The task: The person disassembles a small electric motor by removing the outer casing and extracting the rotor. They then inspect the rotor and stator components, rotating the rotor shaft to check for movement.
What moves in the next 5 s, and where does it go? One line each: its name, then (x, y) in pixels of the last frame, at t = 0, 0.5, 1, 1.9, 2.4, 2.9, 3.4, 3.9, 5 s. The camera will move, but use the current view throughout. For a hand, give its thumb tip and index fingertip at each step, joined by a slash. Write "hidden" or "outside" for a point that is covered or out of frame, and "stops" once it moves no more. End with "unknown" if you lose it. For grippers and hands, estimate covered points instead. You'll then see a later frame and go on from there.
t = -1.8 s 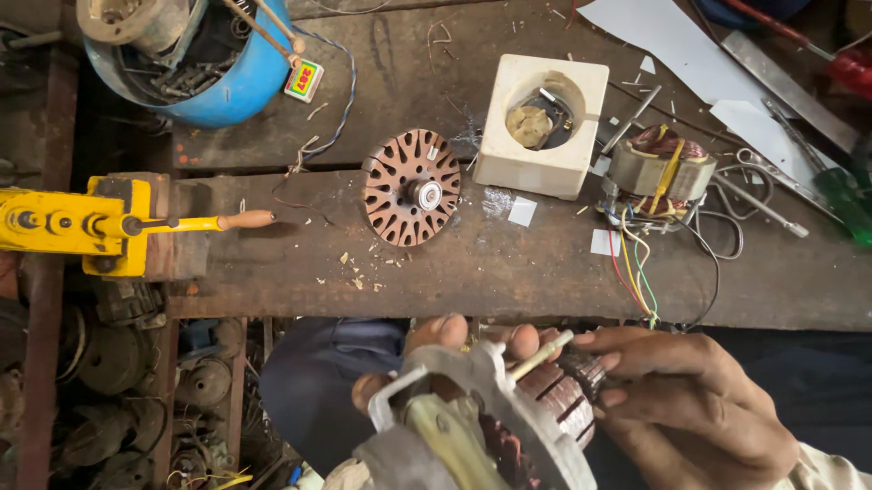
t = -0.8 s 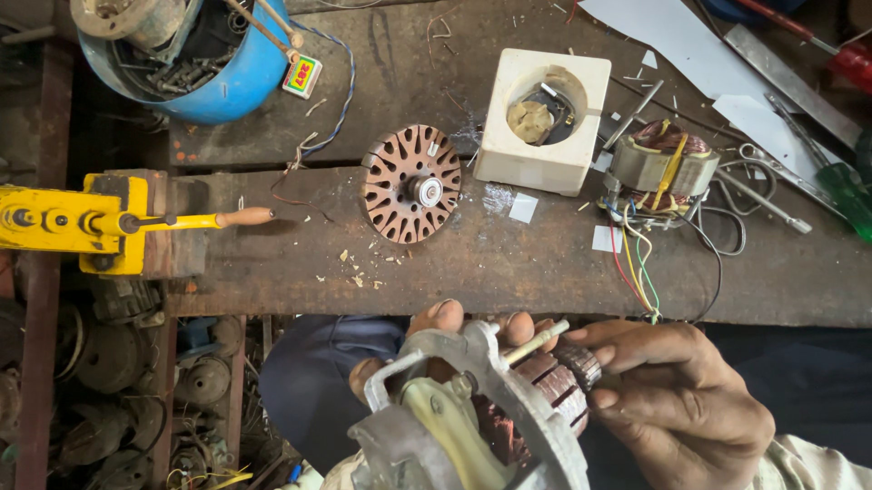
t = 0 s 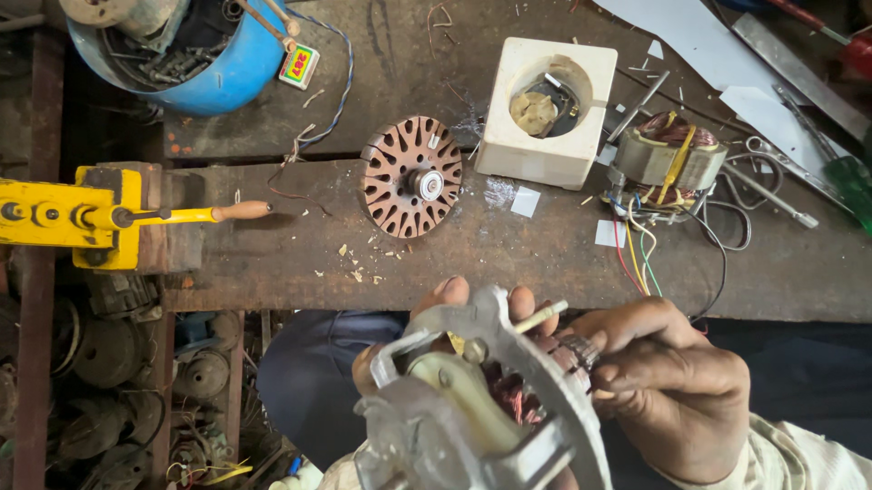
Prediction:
grey cast-metal motor end casing: hidden hidden hidden hidden (497, 384) (498, 384) (498, 388) (479, 403) (459, 391)
copper-wound rotor with cream plastic fan: (548, 378) (552, 341) (545, 361) (537, 345) (537, 347) (538, 347) (541, 350) (542, 388) (552, 372)
right hand: (608, 399)/(606, 387) (613, 368)/(606, 358) (625, 386)/(622, 373) (618, 379)/(615, 369) (621, 381)/(616, 370) (618, 382)/(614, 371) (618, 378)/(610, 374) (613, 396)/(610, 396) (603, 404)/(608, 389)

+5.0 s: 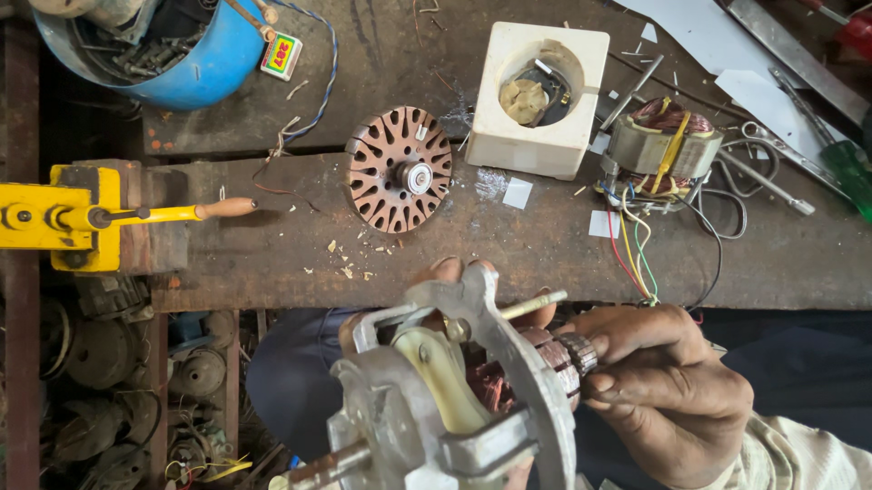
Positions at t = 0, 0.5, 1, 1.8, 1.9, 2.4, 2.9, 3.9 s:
left hand: (491, 368)/(482, 254) (490, 368)/(480, 253) (490, 367)/(478, 251) (491, 367)/(476, 249) (492, 368)/(475, 249) (493, 368)/(475, 247) (491, 368)/(471, 244) (488, 367)/(462, 239)
right hand: (595, 402)/(599, 387) (598, 408)/(600, 390) (604, 409)/(599, 389) (595, 413)/(599, 396) (598, 413)/(599, 399) (571, 403)/(589, 387) (581, 403)/(593, 369) (579, 414)/(590, 389)

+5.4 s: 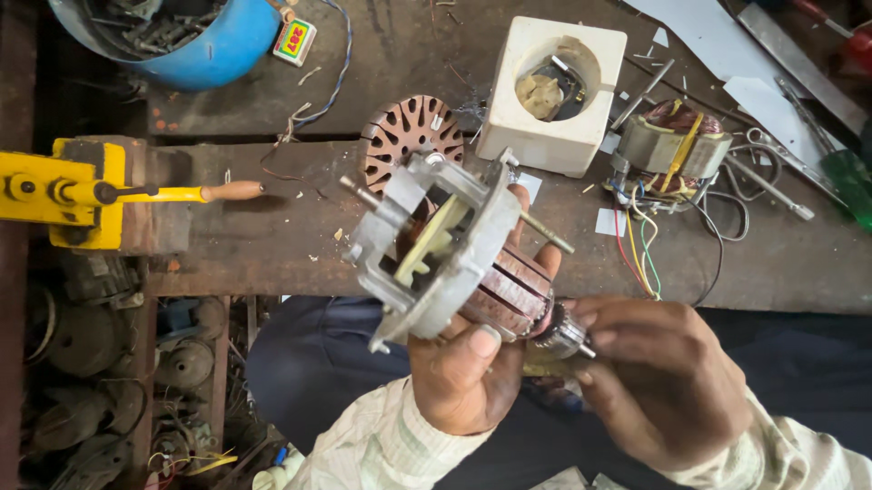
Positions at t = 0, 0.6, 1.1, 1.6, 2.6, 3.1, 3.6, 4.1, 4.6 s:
grey cast-metal motor end casing: (433, 248) (453, 292) (464, 301) (473, 287) (494, 236) (472, 251) (483, 289) (473, 280) (518, 286)
copper-wound rotor with cream plastic fan: (507, 293) (544, 324) (556, 346) (551, 340) (554, 287) (551, 296) (568, 313) (555, 314) (581, 335)
left hand: (493, 337)/(467, 205) (456, 299)/(500, 220) (482, 329)/(517, 228) (501, 333)/(523, 227) (518, 345)/(546, 249) (525, 347)/(521, 243) (562, 361)/(517, 253) (546, 353)/(528, 241) (561, 372)/(568, 291)
right hand: (584, 359)/(612, 334) (617, 350)/(591, 331) (617, 391)/(593, 353) (612, 395)/(595, 354) (624, 342)/(575, 355) (596, 353)/(579, 307) (627, 321)/(610, 283) (625, 297)/(582, 380) (621, 383)/(587, 399)

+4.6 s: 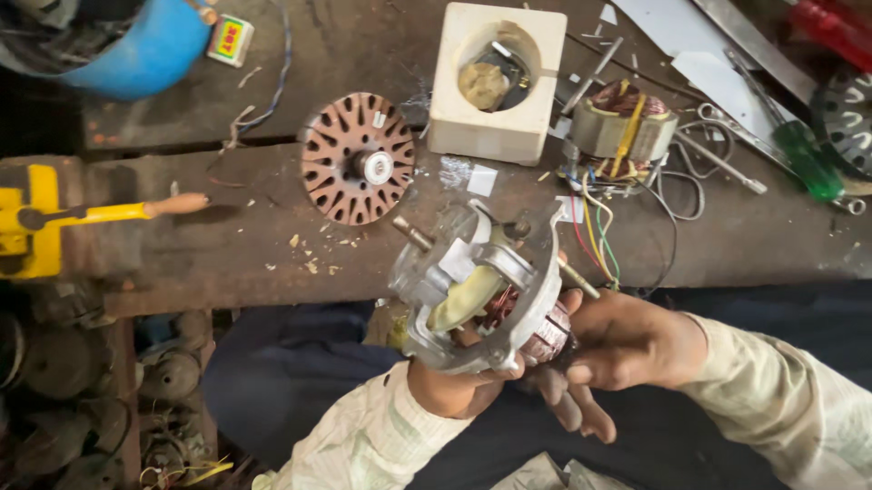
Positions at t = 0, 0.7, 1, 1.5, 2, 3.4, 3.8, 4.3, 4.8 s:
grey cast-metal motor end casing: (474, 286) (465, 243) (459, 245) (467, 260) (478, 258) (503, 280) (484, 293) (477, 273) (353, 221)
copper-wound rotor with cream plastic fan: (540, 329) (522, 283) (520, 287) (541, 270) (540, 272) (559, 317) (553, 325) (545, 307) (554, 282)
left hand: (520, 370)/(525, 286) (464, 319)/(498, 245) (423, 329)/(498, 218) (478, 378)/(470, 226) (435, 342)/(451, 205) (479, 338)/(487, 209) (449, 325)/(469, 219) (437, 287)/(457, 216) (270, 252)/(319, 182)
right hand: (579, 375)/(550, 392) (543, 347)/(552, 316) (538, 346)/(559, 292) (560, 300)/(569, 244) (568, 291)/(541, 272) (533, 354)/(552, 267) (538, 372)/(553, 298) (548, 329)/(515, 304) (599, 281)/(533, 282)

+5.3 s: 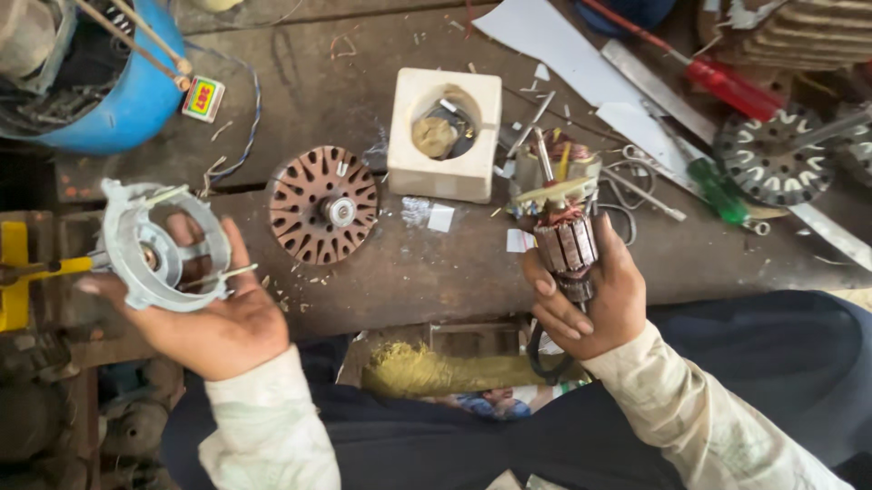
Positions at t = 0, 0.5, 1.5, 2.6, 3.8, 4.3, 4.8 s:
grey cast-metal motor end casing: (163, 249) (217, 234) (208, 236) (188, 241) stops
copper-wound rotor with cream plastic fan: (565, 242) (595, 247) (594, 273) (504, 294) (425, 294) (394, 285) (398, 285)
left hand: (95, 289)/(135, 225) (161, 230)/(193, 206) (138, 238)/(199, 248) (429, 245)/(462, 249) (330, 287)/(374, 256) (301, 288)/(333, 272) (298, 290)/(331, 255)
right hand: (608, 217)/(533, 229) (646, 221)/(571, 241) (651, 238)/(554, 246) (545, 252)/(489, 275) (447, 315)/(439, 283) (526, 255)/(510, 241) (485, 276)/(480, 261)

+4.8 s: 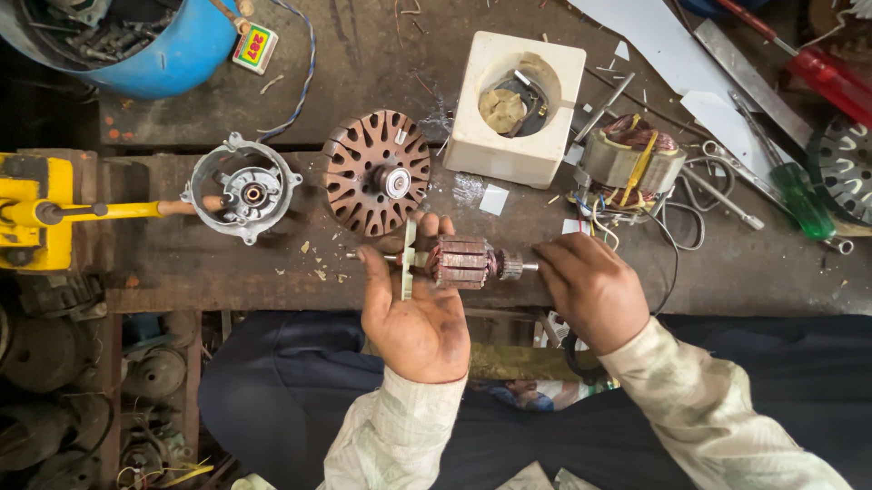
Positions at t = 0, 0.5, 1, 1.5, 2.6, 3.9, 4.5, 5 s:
copper-wound rotor with cream plastic fan: (459, 263) (460, 265) (456, 263) (458, 254) (498, 277) (646, 256) (647, 266) (587, 275)
left hand: (357, 256)/(393, 224) (359, 260)/(395, 224) (360, 257)/(391, 222) (374, 247)/(404, 215) (414, 236)/(445, 225) (571, 268)/(562, 216) (563, 286)/(557, 258) (561, 284)/(558, 262)
right hand: (543, 264)/(541, 248) (540, 262)/(544, 253) (561, 226)/(563, 209) (573, 206)/(577, 186) (545, 81)/(537, 48) (739, 263)/(681, 250) (717, 272)/(668, 252) (616, 285)/(581, 265)

